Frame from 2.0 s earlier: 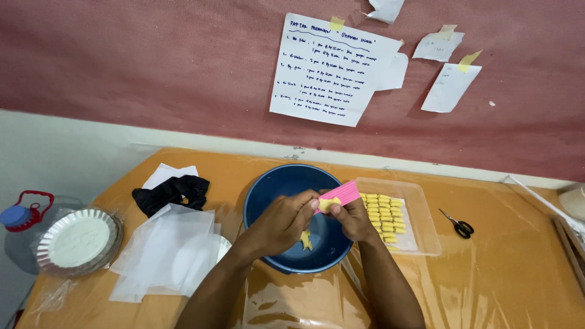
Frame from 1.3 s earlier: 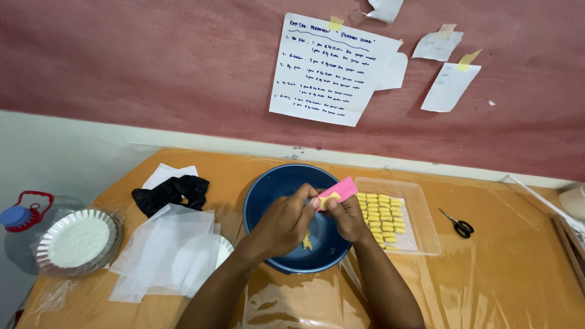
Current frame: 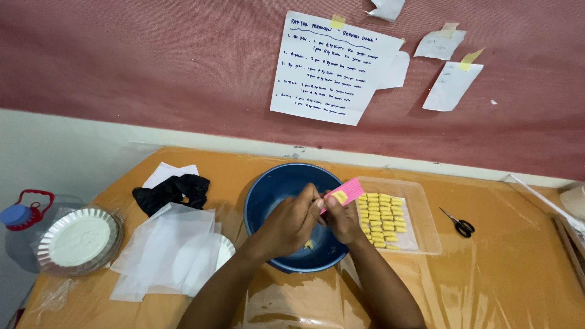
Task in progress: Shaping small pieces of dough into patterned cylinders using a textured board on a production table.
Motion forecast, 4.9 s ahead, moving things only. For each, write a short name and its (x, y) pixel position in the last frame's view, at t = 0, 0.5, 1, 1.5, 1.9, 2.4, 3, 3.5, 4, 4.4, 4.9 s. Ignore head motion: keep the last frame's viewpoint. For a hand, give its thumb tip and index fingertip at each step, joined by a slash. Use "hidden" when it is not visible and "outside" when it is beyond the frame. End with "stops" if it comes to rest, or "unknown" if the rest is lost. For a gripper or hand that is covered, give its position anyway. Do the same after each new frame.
pink ridged board with handle: (344, 194) (341, 192) (345, 196) (346, 197) (346, 195) (333, 175) (316, 181) (311, 185) (309, 189) (309, 186) (305, 193)
small piece of yellow dough: (339, 197) (334, 197) (337, 203) (342, 200) (341, 199) (328, 182) (317, 187) (312, 191) (310, 195) (310, 194) (306, 197)
left hand: (322, 196)/(319, 210) (319, 195)/(320, 209) (313, 202)/(321, 207) (317, 200)/(324, 202) (315, 199)/(322, 200) (305, 190)/(315, 190) (321, 201)/(317, 177) (323, 198)/(319, 180) (323, 198)/(321, 187) (321, 202)/(316, 183) (323, 202)/(314, 193)
right hand: (329, 195)/(325, 215) (334, 199)/(321, 213) (320, 207)/(322, 210) (327, 199)/(324, 212) (328, 199)/(323, 210) (317, 195)/(319, 196) (312, 203)/(314, 199) (308, 216)/(309, 214) (309, 214)/(308, 213) (308, 217)/(306, 214) (305, 217)/(302, 214)

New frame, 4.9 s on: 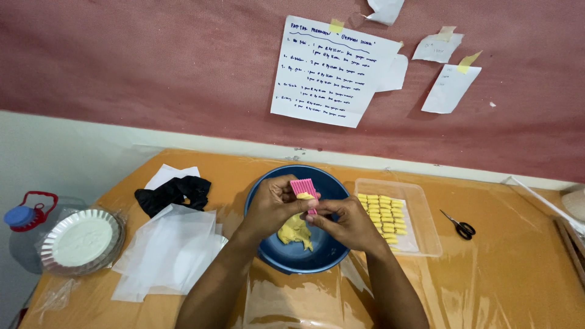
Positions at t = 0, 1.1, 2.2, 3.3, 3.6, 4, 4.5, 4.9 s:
left hand: (323, 203)/(314, 194) (316, 202)/(308, 190) (310, 203)/(308, 183) (311, 203)/(304, 190) (309, 200)/(301, 192) (308, 202)/(303, 187) (310, 202)/(304, 192) (304, 190)/(303, 185)
right hand: (305, 218)/(302, 215) (303, 222)/(301, 220) (302, 221)/(298, 218) (302, 225)/(297, 222) (300, 227)/(296, 225) (300, 226)/(297, 223) (302, 229)/(299, 226) (306, 221)/(301, 220)

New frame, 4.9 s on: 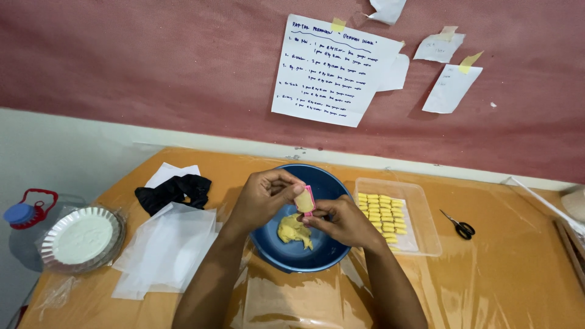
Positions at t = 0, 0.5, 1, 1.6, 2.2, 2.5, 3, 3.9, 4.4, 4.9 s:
pink ridged board with handle: (304, 199) (303, 199) (306, 195) (307, 199) (302, 199) (296, 177) stops
small piece of yellow dough: (303, 200) (303, 201) (306, 196) (307, 201) (301, 200) (297, 178) (301, 173) (299, 176) (298, 176) (295, 172)
left hand: (305, 188)/(304, 184) (306, 192)/(304, 184) (308, 194)/(307, 181) (310, 198)/(310, 189) (303, 188)/(303, 184) (296, 172)/(298, 167) (317, 198)/(307, 170) (312, 192)/(308, 180) (306, 184)/(307, 179) (309, 183)/(308, 181)
right hand: (306, 220)/(301, 218) (305, 222)/(300, 218) (304, 218)/(300, 217) (306, 219)/(303, 217) (302, 222)/(298, 221) (316, 199)/(310, 210) (320, 198)/(313, 205) (319, 200)/(310, 206) (318, 201)/(309, 206) (315, 201)/(307, 208)

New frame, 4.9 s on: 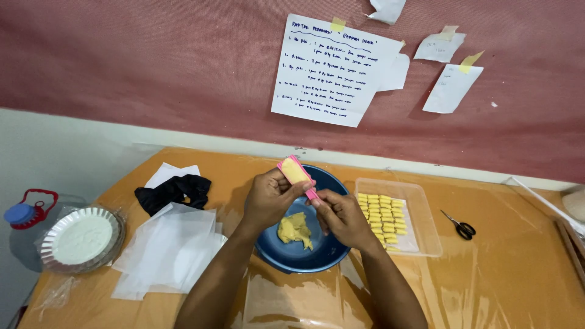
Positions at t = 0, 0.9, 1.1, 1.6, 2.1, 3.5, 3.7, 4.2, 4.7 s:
small piece of yellow dough: (294, 173) (293, 173) (290, 173) (290, 175) (289, 179) (290, 184) (291, 182) (290, 177) (286, 171)
left hand: (309, 183)/(308, 181) (309, 185)/(306, 180) (312, 186)/(306, 169) (308, 186)/(304, 164) (302, 185)/(299, 158) (285, 165)/(293, 157) (287, 165)/(293, 157) (283, 164)/(288, 158) (292, 173)/(293, 177)

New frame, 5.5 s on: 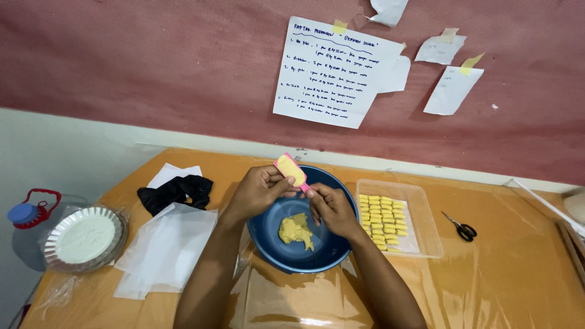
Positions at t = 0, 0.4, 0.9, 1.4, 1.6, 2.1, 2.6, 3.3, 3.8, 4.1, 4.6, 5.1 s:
pink ridged board with handle: (291, 171) (291, 170) (292, 170) (289, 170) (288, 170) (286, 176) (287, 180) (303, 151) (322, 184) stops
small piece of yellow dough: (291, 170) (291, 170) (292, 170) (288, 169) (287, 170) (286, 176) (287, 180) (303, 149) (325, 185) stops
left hand: (296, 179)/(299, 177) (301, 184)/(301, 177) (303, 187)/(299, 174) (308, 182)/(299, 176) (307, 179)/(304, 168) (295, 169)/(293, 157) (285, 161)/(292, 157) (298, 169)/(307, 178) (299, 208)/(306, 195) (298, 207)/(306, 195) (300, 208)/(309, 198) (300, 212)/(310, 198)
right hand: (309, 192)/(302, 198) (309, 192)/(301, 199) (308, 193)/(300, 198) (307, 194)/(300, 198) (305, 195)/(300, 200) (302, 197)/(297, 201) (302, 199)/(296, 203) (317, 188)/(312, 201) (305, 196)/(334, 158) (310, 192)/(330, 161) stops

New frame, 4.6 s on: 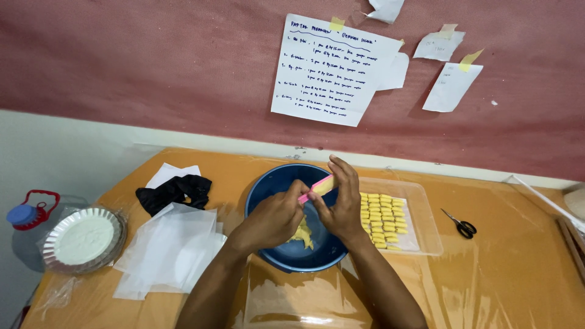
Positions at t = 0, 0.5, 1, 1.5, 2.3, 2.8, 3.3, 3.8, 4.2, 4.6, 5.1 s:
left hand: (298, 207)/(307, 197) (299, 211)/(308, 197) (298, 208)/(309, 192) (295, 206)/(304, 192) (286, 210)/(298, 191) (283, 209)/(294, 192) (285, 211)/(294, 193) (281, 210)/(290, 190) stops
right hand: (309, 192)/(329, 162) (314, 192)/(328, 163) (305, 197)/(344, 157) (309, 198)/(350, 150) (310, 195)/(356, 145) (319, 190)/(355, 143) (308, 198)/(341, 148) (323, 187)/(345, 151) (325, 182)/(329, 182) (320, 182)/(331, 180) (324, 180)/(331, 178)

